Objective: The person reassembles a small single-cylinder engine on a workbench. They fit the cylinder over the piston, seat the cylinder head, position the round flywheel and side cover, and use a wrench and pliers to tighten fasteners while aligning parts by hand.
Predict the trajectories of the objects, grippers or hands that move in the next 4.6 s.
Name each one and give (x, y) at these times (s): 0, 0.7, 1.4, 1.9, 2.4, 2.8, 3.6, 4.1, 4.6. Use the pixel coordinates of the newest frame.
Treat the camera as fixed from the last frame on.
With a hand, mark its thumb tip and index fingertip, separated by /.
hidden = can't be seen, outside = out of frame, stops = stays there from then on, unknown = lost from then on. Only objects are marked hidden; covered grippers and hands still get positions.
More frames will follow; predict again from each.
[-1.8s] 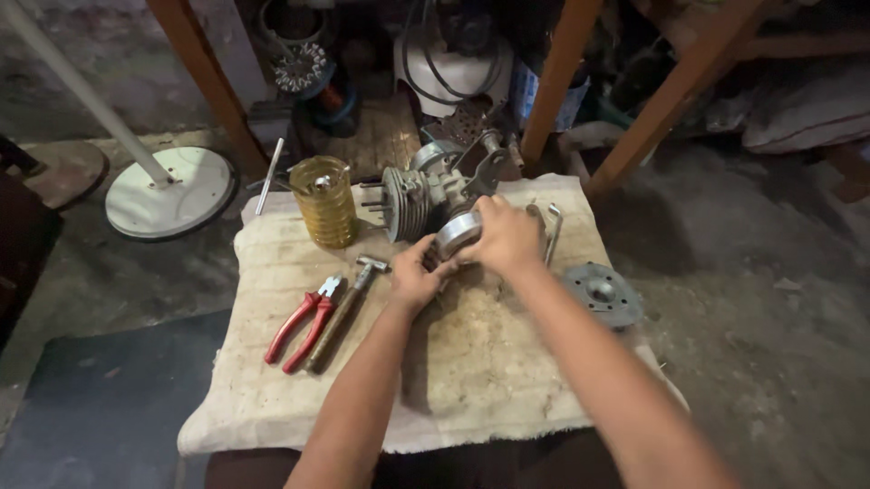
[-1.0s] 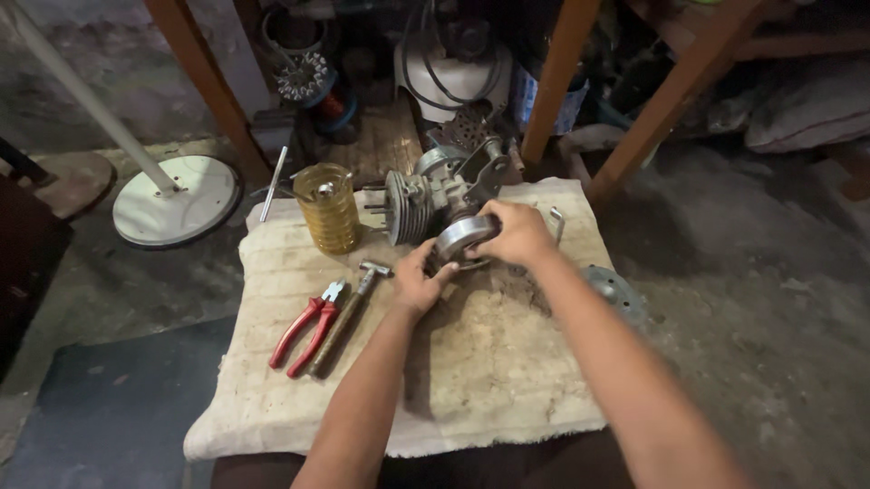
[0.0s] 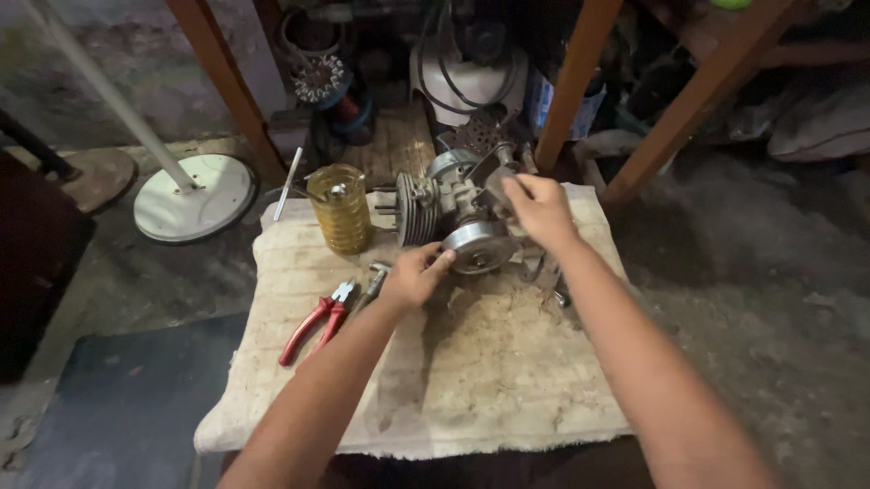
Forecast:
small reddish sandpaper strip: (503, 187) (504, 194) (475, 188) hidden hidden hidden hidden hidden hidden
left hand: (452, 253)/(446, 244) (436, 234)/(428, 161) (457, 248)/(418, 182) stops
right hand: (501, 187)/(500, 195) (503, 195)/(495, 206) (466, 191)/(487, 184) (492, 193)/(491, 189) (483, 227)/(501, 206) (503, 219)/(509, 212) (468, 191)/(472, 191) (471, 191)/(469, 190) (475, 181)/(479, 184)

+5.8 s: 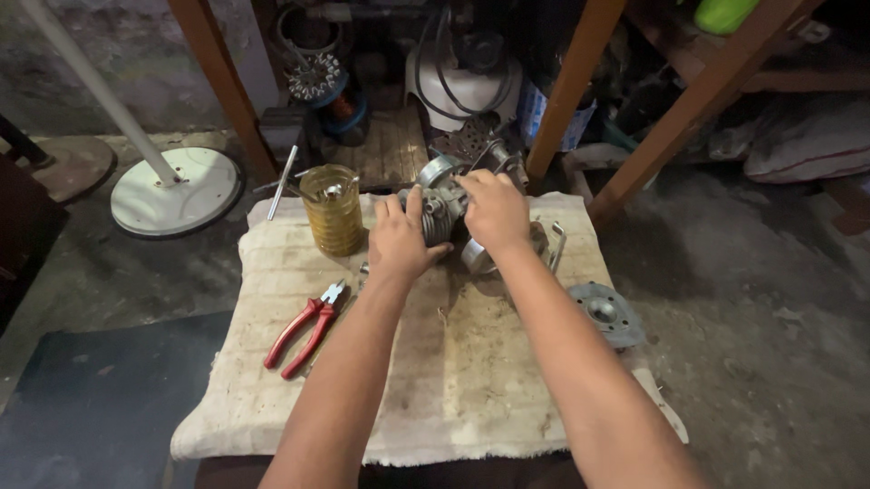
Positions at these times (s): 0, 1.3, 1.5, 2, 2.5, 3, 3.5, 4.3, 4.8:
right hand: (475, 198)/(456, 179) (475, 231)/(461, 189) (470, 230)/(460, 189) (469, 232)/(466, 196) (464, 208)/(470, 154) (465, 222)/(469, 166) (473, 219)/(466, 182) (471, 199)/(466, 168) (469, 206)/(462, 188)

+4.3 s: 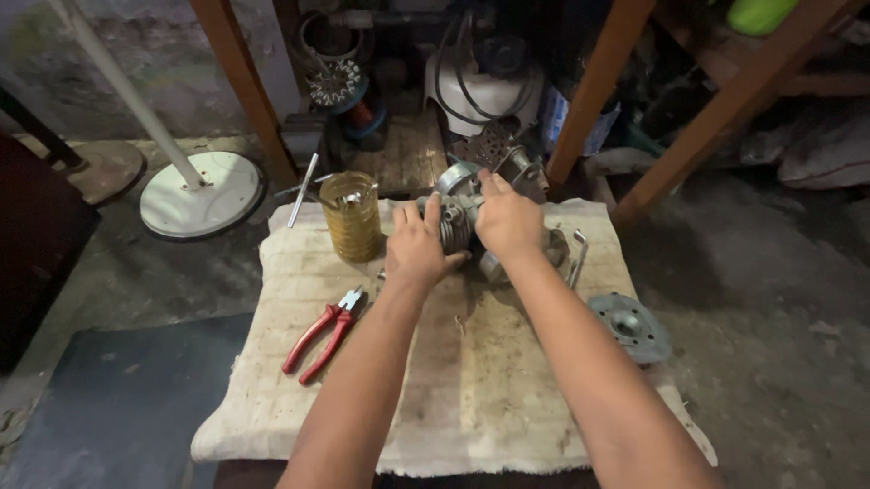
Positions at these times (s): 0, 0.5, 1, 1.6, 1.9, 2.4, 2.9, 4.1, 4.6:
brown sandpaper sheet: (556, 246) (556, 246) (556, 246) (556, 246) (556, 246) (556, 246) (555, 247) (573, 239) (570, 242)
small reddish sandpaper strip: (485, 177) (480, 189) (505, 183) (509, 176) (508, 207) hidden hidden hidden hidden
left hand: (466, 259)/(431, 192) (466, 259)/(432, 191) (465, 259)/(430, 192) (466, 259)/(432, 193) (467, 257)/(430, 191) (464, 256)/(428, 189) (450, 269)/(429, 190) (427, 254)/(424, 173) (446, 261)/(423, 184)
right hand: (490, 204)/(485, 173) (488, 212)/(480, 193) (516, 185)/(526, 182) (512, 187)/(530, 188) (512, 216)/(522, 195) (551, 272)/(578, 251) (551, 254)/(559, 256) (572, 235)/(569, 225) (568, 238)/(565, 231)

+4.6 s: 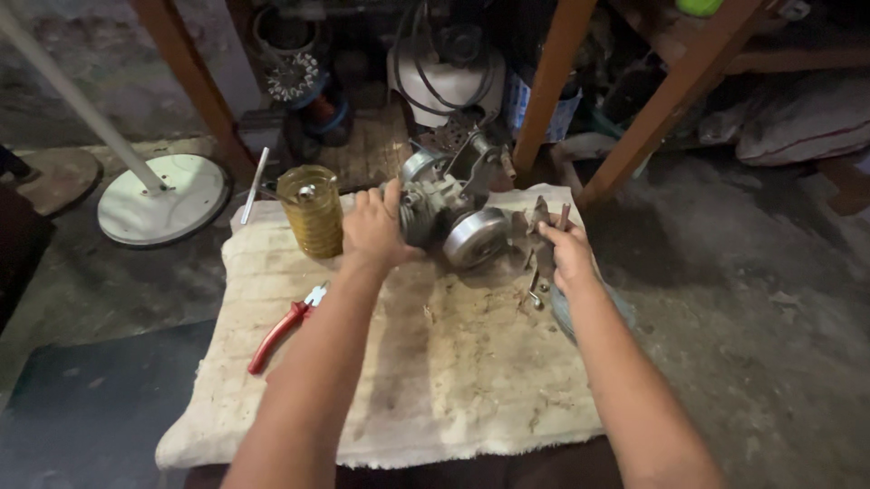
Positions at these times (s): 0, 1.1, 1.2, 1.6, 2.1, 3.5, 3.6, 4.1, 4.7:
brown sandpaper sheet: (540, 228) (445, 278) (427, 284) (432, 285) (436, 290) (430, 285) (428, 282) (422, 281) (437, 275)
left hand: (419, 254)/(390, 177) (424, 254)/(396, 178) (425, 254)/(396, 177) (427, 255)/(397, 176) (419, 272)/(389, 221) (416, 297)/(409, 264) (410, 297)/(409, 262) (409, 293)/(413, 264) (424, 287)/(418, 273)
right hand: (538, 225)/(535, 217) (466, 284)/(447, 267) (447, 291)/(431, 274) (453, 300)/(440, 275) (450, 292)/(441, 275) (461, 284)/(449, 274) (458, 286)/(444, 274) (449, 291)/(434, 275) (511, 468)/(494, 456)

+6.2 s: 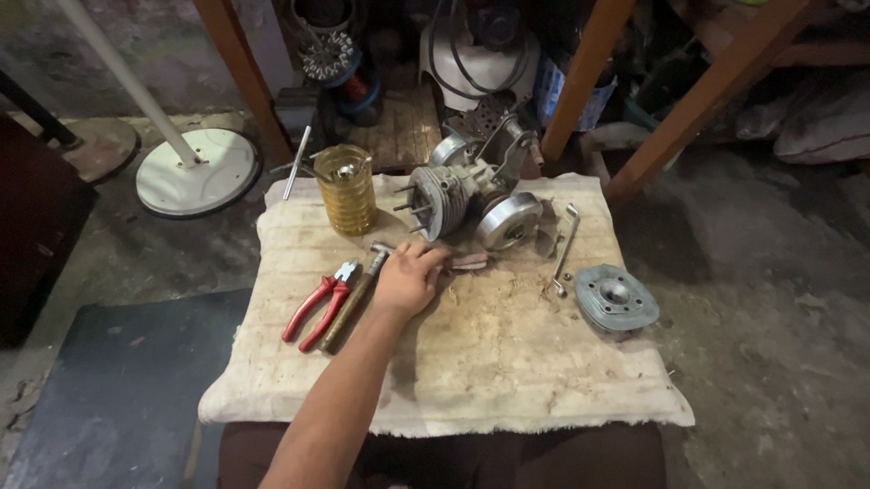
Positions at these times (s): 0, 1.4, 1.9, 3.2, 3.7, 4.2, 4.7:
brown sandpaper sheet: (461, 259) (437, 264) (437, 258) (446, 260) stops
left hand: (436, 269)/(447, 253) (429, 267)/(426, 246) (424, 261)/(426, 244) (432, 257)/(425, 250) (433, 258)/(426, 253) (437, 265)/(431, 259) (445, 274)/(435, 257)
right hand: outside/(536, 486) (468, 277)/(453, 262) (466, 280)/(452, 259) (470, 279)/(466, 253) (480, 273)/(486, 257) (478, 261)/(479, 256) (491, 282)/(469, 258)

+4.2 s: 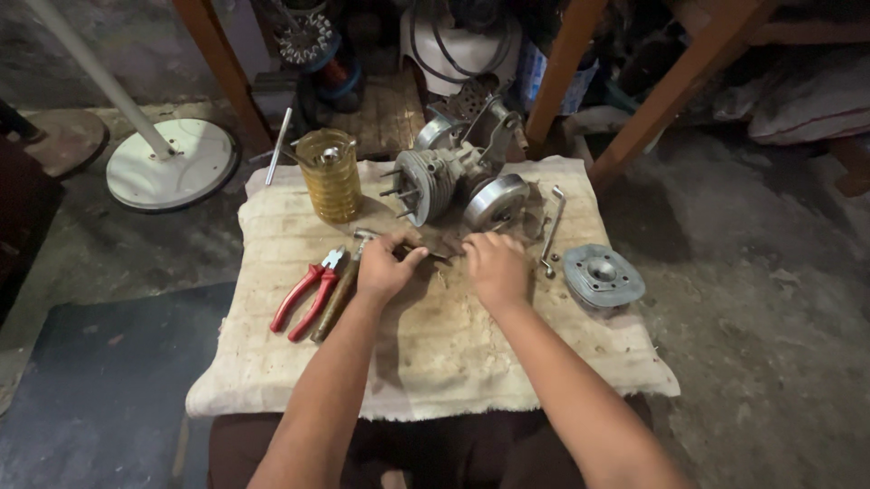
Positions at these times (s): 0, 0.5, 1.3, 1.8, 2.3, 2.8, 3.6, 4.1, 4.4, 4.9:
small reddish sandpaper strip: hidden hidden (479, 225) (476, 188) (481, 172) (495, 162) hidden hidden hidden hidden
left hand: (424, 252)/(417, 247) (432, 261)/(421, 244) (424, 257)/(419, 238) (435, 210)/(423, 159) (420, 202)/(420, 144) (423, 207)/(418, 154) (436, 195)/(419, 158) (454, 198)/(429, 167) stops
right hand: (465, 246)/(466, 241) (478, 268)/(456, 244) (502, 241)/(486, 218) (494, 189)/(487, 176) (497, 171)/(490, 162) (507, 161)/(496, 154) (465, 212)/(472, 200) (513, 174)/(513, 181) (460, 212)/(461, 194) (459, 222)/(466, 216)

